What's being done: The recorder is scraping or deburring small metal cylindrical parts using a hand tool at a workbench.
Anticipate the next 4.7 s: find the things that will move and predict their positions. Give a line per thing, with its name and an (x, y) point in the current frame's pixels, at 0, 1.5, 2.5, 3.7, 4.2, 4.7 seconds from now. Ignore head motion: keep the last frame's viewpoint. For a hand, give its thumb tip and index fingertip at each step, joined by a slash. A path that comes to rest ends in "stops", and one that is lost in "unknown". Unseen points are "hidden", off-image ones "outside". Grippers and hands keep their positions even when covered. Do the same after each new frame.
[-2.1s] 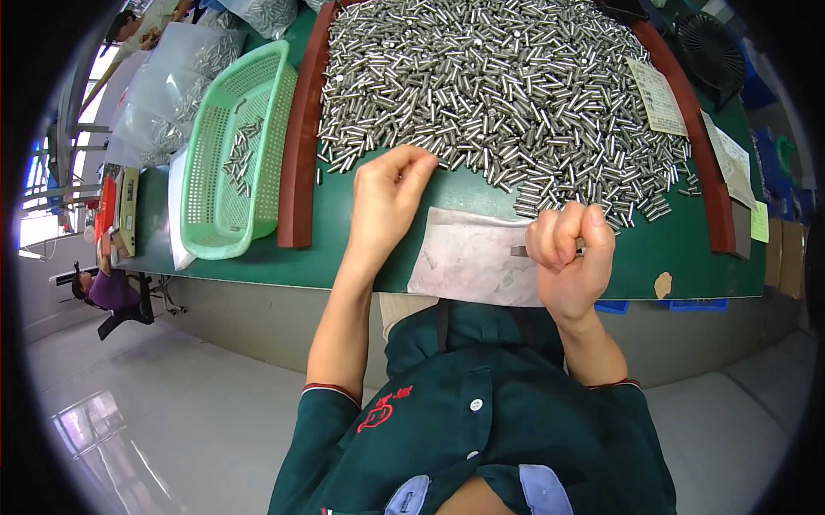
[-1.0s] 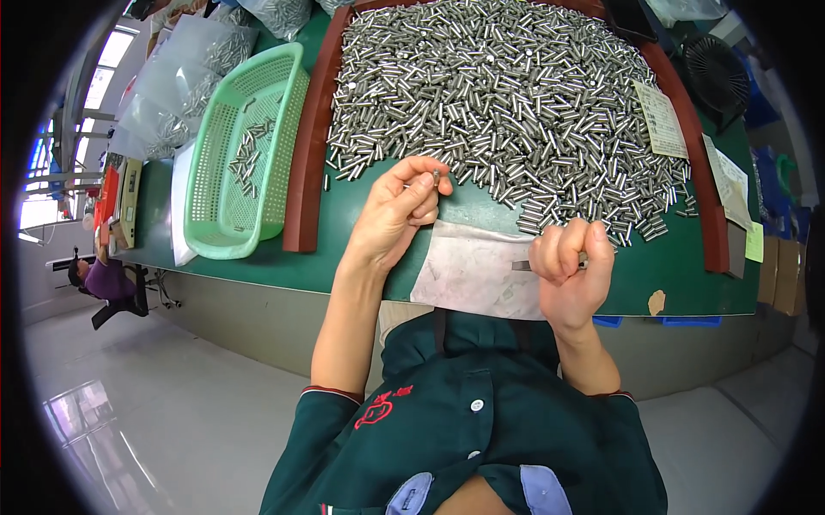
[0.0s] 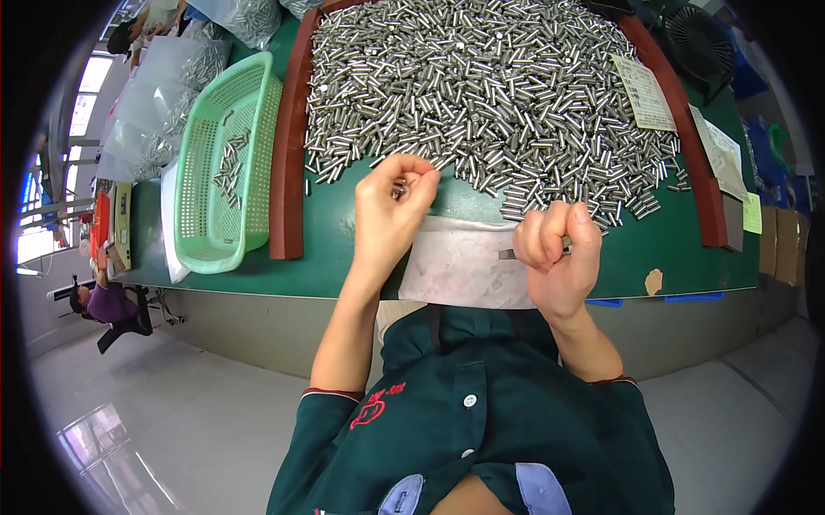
small steel pin: hidden hidden hidden (410, 105) outside hidden
left hand: (431, 174)/(427, 176) (396, 162)/(422, 157) (435, 162)/(436, 147) (402, 122)/(398, 118) outside outside
right hand: (570, 207)/(556, 257) (566, 205)/(553, 254) (564, 206)/(551, 258) (566, 201)/(547, 252) (549, 211)/(538, 261) (539, 214)/(536, 261)

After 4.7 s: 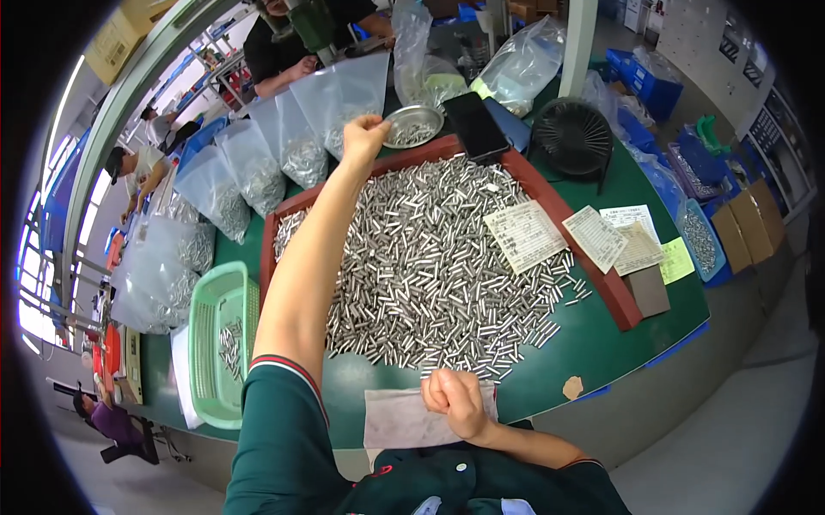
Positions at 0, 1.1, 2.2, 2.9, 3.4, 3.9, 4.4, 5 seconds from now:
left hand: (385, 122)/(380, 120) (377, 358)/(371, 351) (370, 340)/(368, 341) (395, 115)/(393, 113) (366, 132)/(360, 132) (353, 362)/(352, 354) (368, 362)/(364, 346) (365, 358)/(367, 347)
right hand: (437, 372)/(444, 403) (459, 358)/(459, 392) (459, 358)/(459, 393) (447, 373)/(447, 405) (457, 363)/(456, 399) (459, 366)/(460, 398) (466, 360)/(460, 395) (457, 365)/(458, 397)

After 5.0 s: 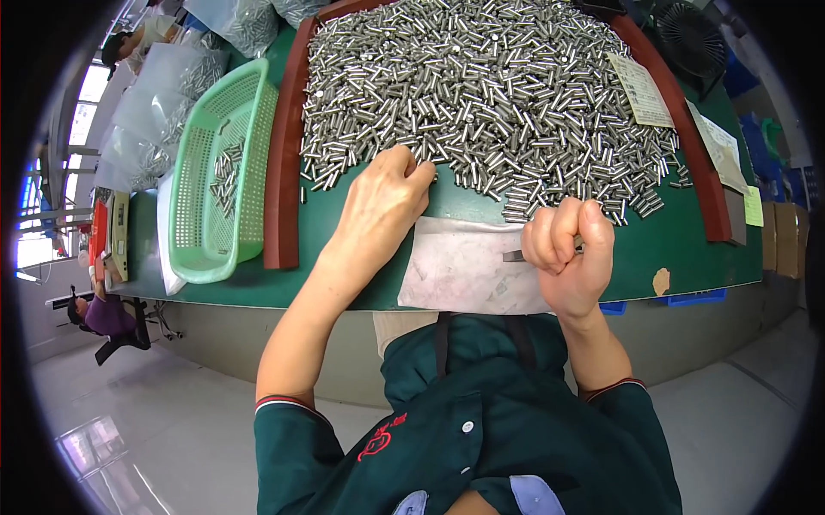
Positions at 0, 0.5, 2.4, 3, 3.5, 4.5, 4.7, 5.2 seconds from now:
left hand: (415, 190)/(424, 172) (419, 181)/(425, 172) (425, 158)/(437, 148) (411, 155)/(444, 150) (401, 153)/(446, 152) (365, 166)/(357, 161) (417, 167)/(402, 159) (418, 182)/(414, 165)

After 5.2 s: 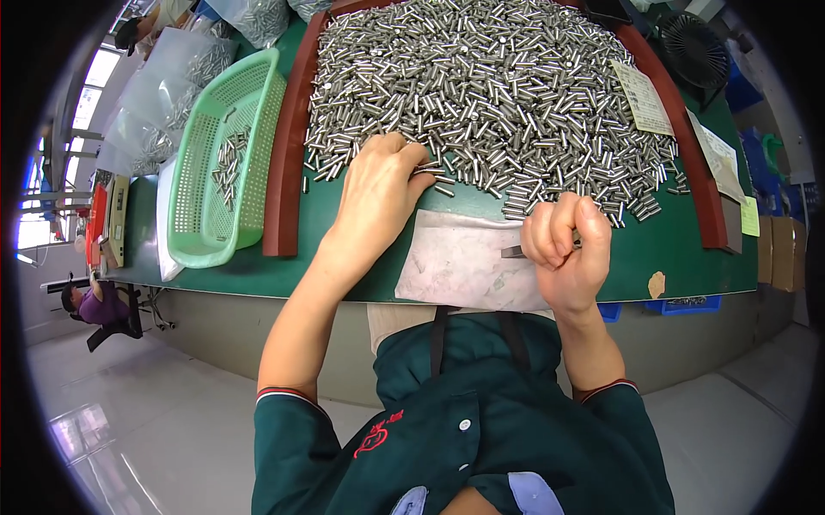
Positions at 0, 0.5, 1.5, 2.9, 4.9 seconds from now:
small steel pin: hidden hidden hidden (424, 152) (322, 210)
small steel pin: hidden hidden hidden (430, 153) (487, 254)
left hand: (420, 178)/(416, 161) (415, 172)/(414, 160) (412, 170)/(407, 164) (425, 161)/(432, 148) (305, 211)/(334, 199)

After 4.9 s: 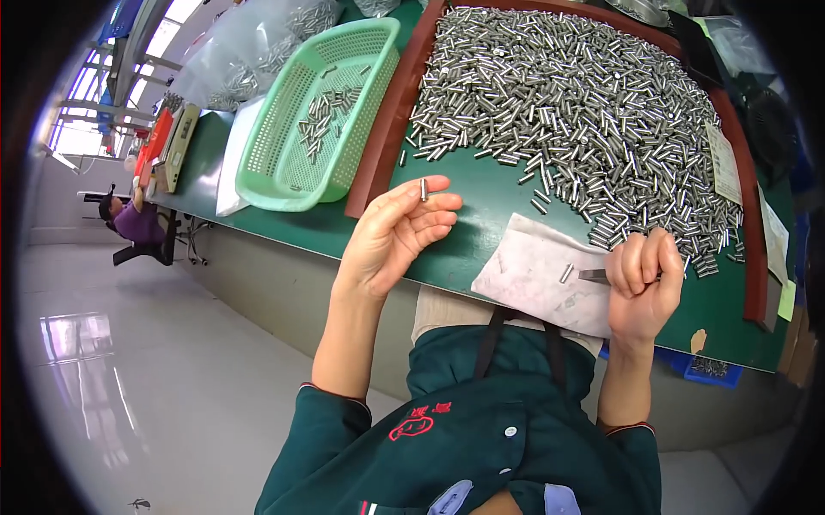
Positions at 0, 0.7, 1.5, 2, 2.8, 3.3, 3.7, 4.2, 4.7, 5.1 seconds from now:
small steel pin: (566, 273) (566, 273) (561, 273) (560, 273) (560, 272) (557, 272) (543, 250) stops
left hand: (407, 185)/(437, 182) (458, 216)/(450, 211) (542, 274)/(544, 269) (541, 275)/(544, 269) (542, 276)/(543, 271) (540, 274)/(544, 268) (532, 253)/(539, 244) stops
right hand: (665, 238)/(650, 278) (664, 243)/(650, 283) (682, 236)/(645, 288) (673, 232)/(639, 280) (656, 229)/(631, 278) (654, 240)/(631, 286) (653, 243)/(631, 290) (657, 242)/(633, 287) (658, 241)/(634, 285) (676, 258)/(631, 302)

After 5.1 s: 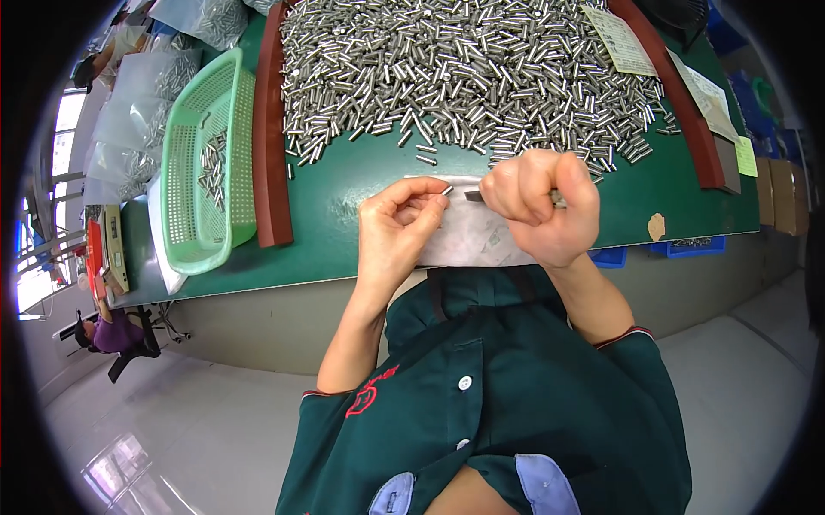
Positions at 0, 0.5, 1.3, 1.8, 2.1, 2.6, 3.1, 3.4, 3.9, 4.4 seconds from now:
flat metal scraper with wrapped handle: (514, 197) (494, 191) (498, 181) (497, 193) (496, 200) (465, 215) (457, 215) stops
small steel pin: (446, 191) (450, 191) (428, 179) (430, 179) (431, 179) (422, 179) hidden hidden hidden hidden
left hand: (439, 200)/(439, 189) (443, 200)/(442, 191) (416, 187)/(417, 180) unknown
right hand: (572, 153)/(544, 217) (529, 129)/(521, 201) (539, 147)/(530, 205) unknown

